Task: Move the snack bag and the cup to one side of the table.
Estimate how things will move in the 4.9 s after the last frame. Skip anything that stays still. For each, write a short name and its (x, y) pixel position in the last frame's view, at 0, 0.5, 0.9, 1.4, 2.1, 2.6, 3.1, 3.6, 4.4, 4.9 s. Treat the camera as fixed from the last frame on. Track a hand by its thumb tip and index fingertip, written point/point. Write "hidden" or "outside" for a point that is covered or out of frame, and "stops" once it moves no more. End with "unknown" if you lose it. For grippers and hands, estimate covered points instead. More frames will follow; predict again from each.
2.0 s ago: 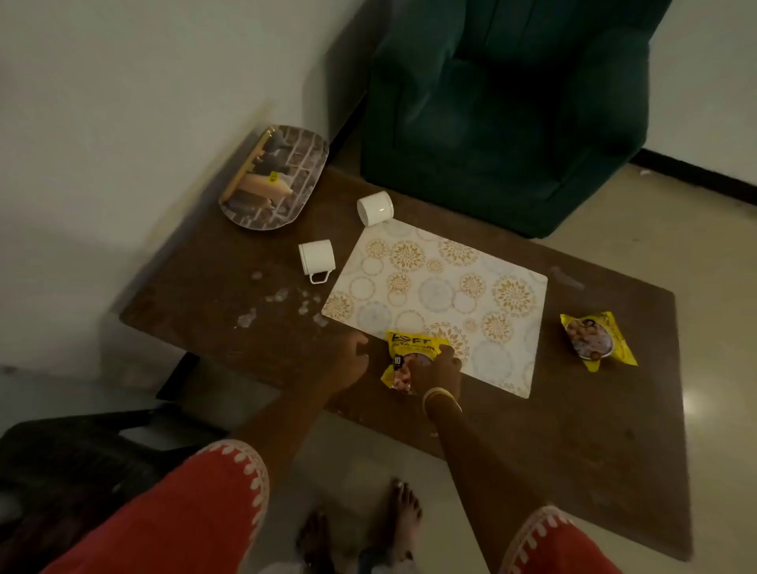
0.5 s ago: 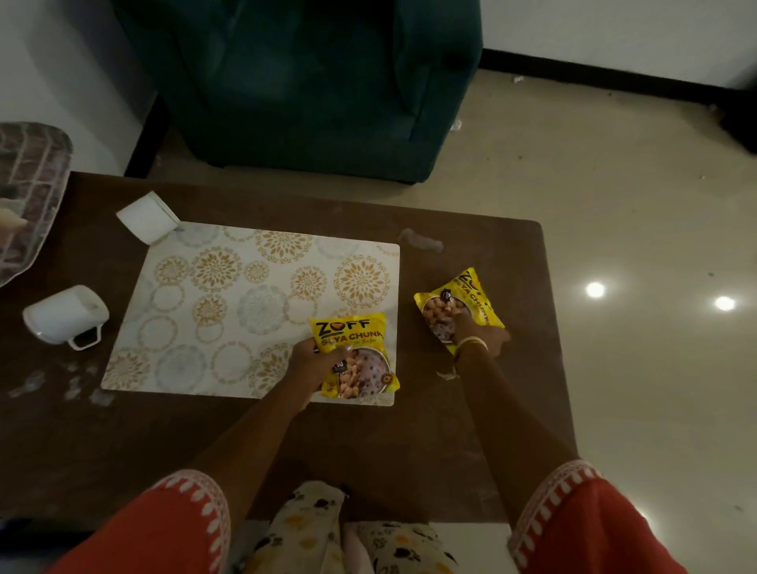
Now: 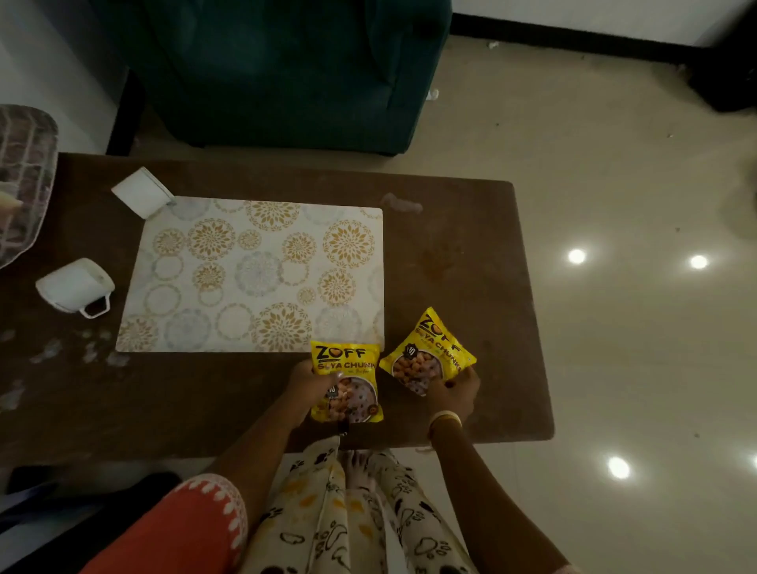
white mug: (76, 286) (76, 286) (76, 286) (76, 286) (79, 243) (354, 339) (474, 380) (486, 376) stops
white mug: (142, 193) (142, 193) (142, 193) (142, 193) (179, 206) (427, 319) (530, 355) (531, 353) stops
left hand: (341, 373)/(336, 370) (309, 353)/(282, 333) (175, 315)/(153, 305) (83, 275)/(22, 262) (108, 267)/(70, 212) (336, 411)/(358, 346) (457, 425)/(478, 410) (466, 410)/(476, 403) (227, 340)/(219, 308) outside
right hand: (437, 378)/(462, 368) (413, 350)/(468, 330) (215, 281)/(253, 245) (118, 196)/(165, 159) (153, 230)/(198, 202) (410, 354)/(434, 317) (533, 383)/(525, 376) (533, 379)/(526, 375) (308, 314)/(306, 293) (3, 245)/(20, 232)

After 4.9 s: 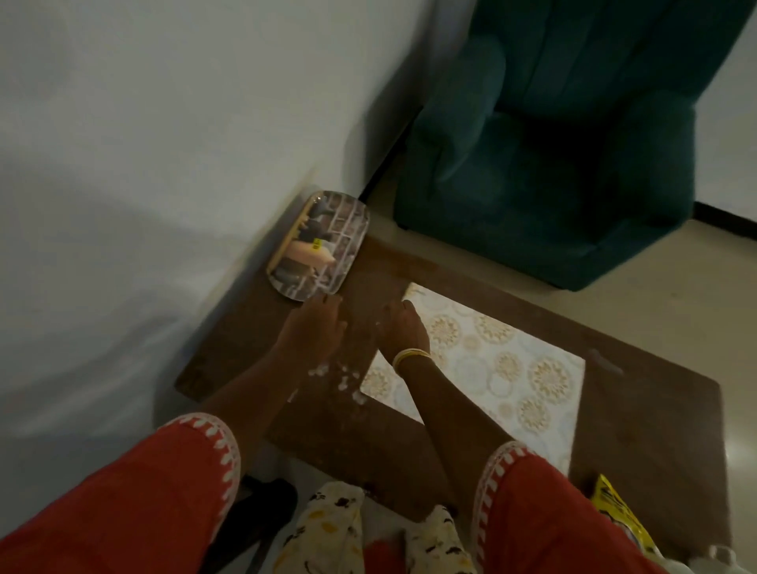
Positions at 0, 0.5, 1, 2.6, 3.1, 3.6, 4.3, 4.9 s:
brick-patterned serving tray: (318, 246) (321, 249) (330, 271) (647, 473) (660, 458) (677, 466) (672, 459) (672, 459)
left hand: (340, 320)/(332, 296) (298, 290)/(285, 291) (301, 310)/(292, 308) (618, 547)/(584, 488) (624, 481)/(597, 444) (658, 490)/(641, 442) outside outside
right hand: (378, 318)/(381, 309) (328, 285)/(342, 290) (350, 312)/(345, 309) unknown

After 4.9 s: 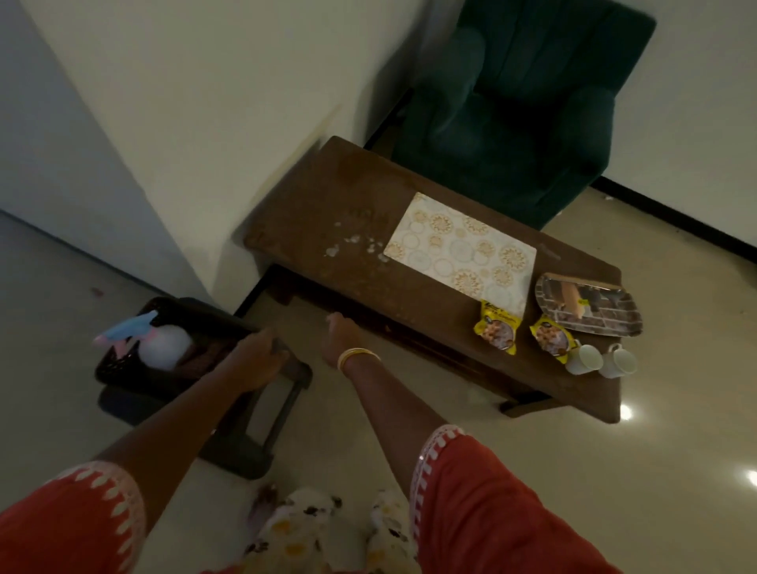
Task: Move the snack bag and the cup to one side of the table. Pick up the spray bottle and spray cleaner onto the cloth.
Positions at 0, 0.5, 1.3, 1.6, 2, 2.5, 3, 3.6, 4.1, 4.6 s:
white spray bottle with blue and pink trigger: (159, 344) (159, 344) (238, 316) (272, 343) (279, 344) (315, 336) (355, 346) (353, 338) (216, 326) (186, 335)
red checkered cloth: (208, 356) (208, 356) (208, 362) (220, 356) (214, 322) (254, 294) (298, 272) (285, 279) (183, 346) (165, 393)
left hand: (283, 349)/(276, 336) (172, 389)/(178, 385) (212, 376)/(191, 345) (214, 362)/(194, 362) (195, 320)/(201, 305) (234, 251)/(252, 268) (280, 238)/(295, 250) (267, 246)/(284, 259) (151, 309)/(155, 328) (126, 357)/(138, 379)
right hand: (329, 341)/(332, 324) (165, 355)/(181, 321) (226, 286)/(236, 290) (255, 314)/(257, 317) (258, 315)/(252, 303) (280, 264)/(285, 273) (318, 275)/(322, 271) (318, 278)/(323, 282) (199, 294)/(217, 305) (194, 336)/(197, 325)

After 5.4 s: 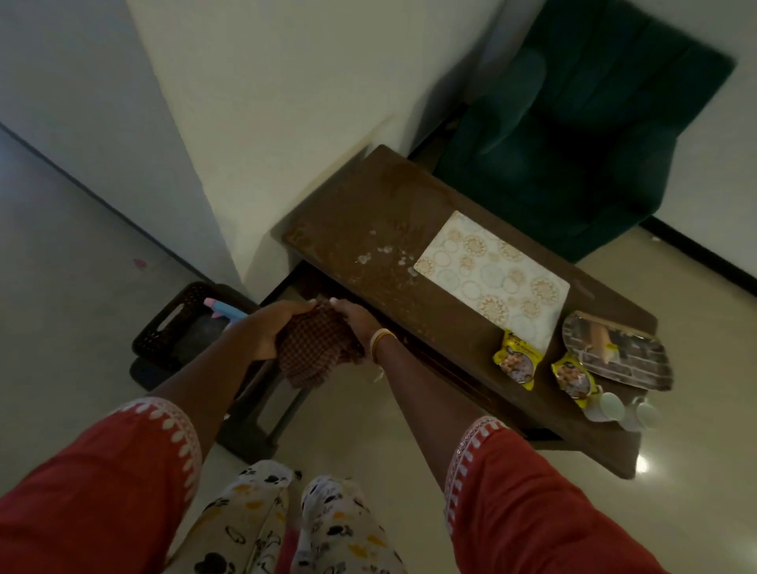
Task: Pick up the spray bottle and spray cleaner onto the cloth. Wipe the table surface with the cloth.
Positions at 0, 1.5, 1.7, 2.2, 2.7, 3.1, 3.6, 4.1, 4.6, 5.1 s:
red checkered cloth: (316, 343) (438, 251) (441, 250) (463, 245) (462, 261) (459, 259) (372, 268) (425, 231) (352, 241) (351, 215)
right hand: (327, 305)/(321, 322) (448, 233)/(441, 224) (450, 239)/(440, 224) (479, 218)/(486, 218) (460, 226)/(474, 215) (434, 249)/(439, 235) (345, 281)/(337, 263) (389, 221)/(397, 208) (332, 253)/(322, 236) (318, 225)/(314, 209)

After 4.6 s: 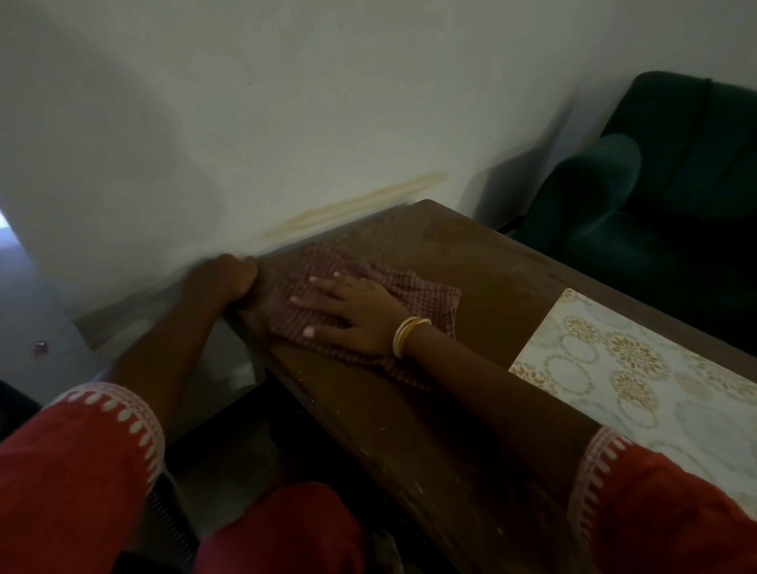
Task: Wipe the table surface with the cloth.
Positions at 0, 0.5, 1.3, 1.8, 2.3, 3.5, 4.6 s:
red checkered cloth: (362, 310) (369, 269) (301, 285) (327, 318) (281, 308) (321, 291) (407, 416)
left hand: (247, 256)/(234, 270) (220, 256)/(223, 270) (185, 243)/(220, 291) (166, 302)/(223, 288) (152, 328)/(211, 299) (212, 299)/(227, 293) (244, 315)/(227, 295)
right hand: (311, 329)/(297, 293) (298, 278)/(299, 252) (231, 309)/(220, 287) (245, 351)/(243, 294) (232, 348)/(217, 307) (268, 312)/(255, 289) (362, 477)/(327, 397)

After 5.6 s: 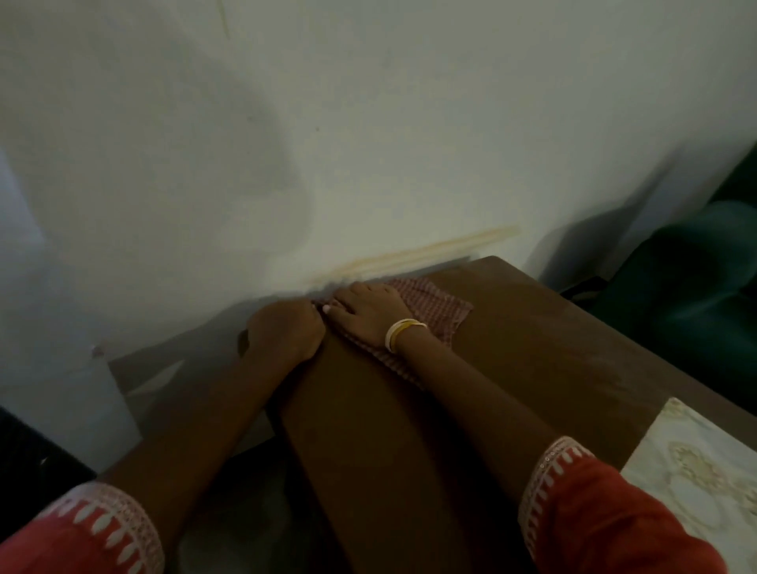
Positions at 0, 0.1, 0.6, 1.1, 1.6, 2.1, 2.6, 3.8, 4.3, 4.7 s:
red checkered cloth: (405, 320) (420, 308) (525, 290) (506, 292) (536, 297) (624, 356) (514, 355) (655, 429) outside (662, 397)
left hand: (313, 304)/(302, 312) (343, 296)/(331, 303) (429, 272)/(420, 280) (433, 270)/(427, 272) (434, 271)/(426, 280) (433, 272)/(422, 286) (447, 282)/(452, 273) (539, 358)/(550, 337) (559, 377)/(554, 341) (468, 329)/(483, 312)
right hand: (330, 304)/(341, 306) (369, 284)/(379, 291) (483, 256)/(490, 256) (446, 278)/(442, 268) (495, 254)/(506, 269) (551, 295)/(570, 300) (460, 359)/(451, 324) (573, 396)/(567, 362) (669, 365)/(679, 371) (564, 335)/(599, 335)

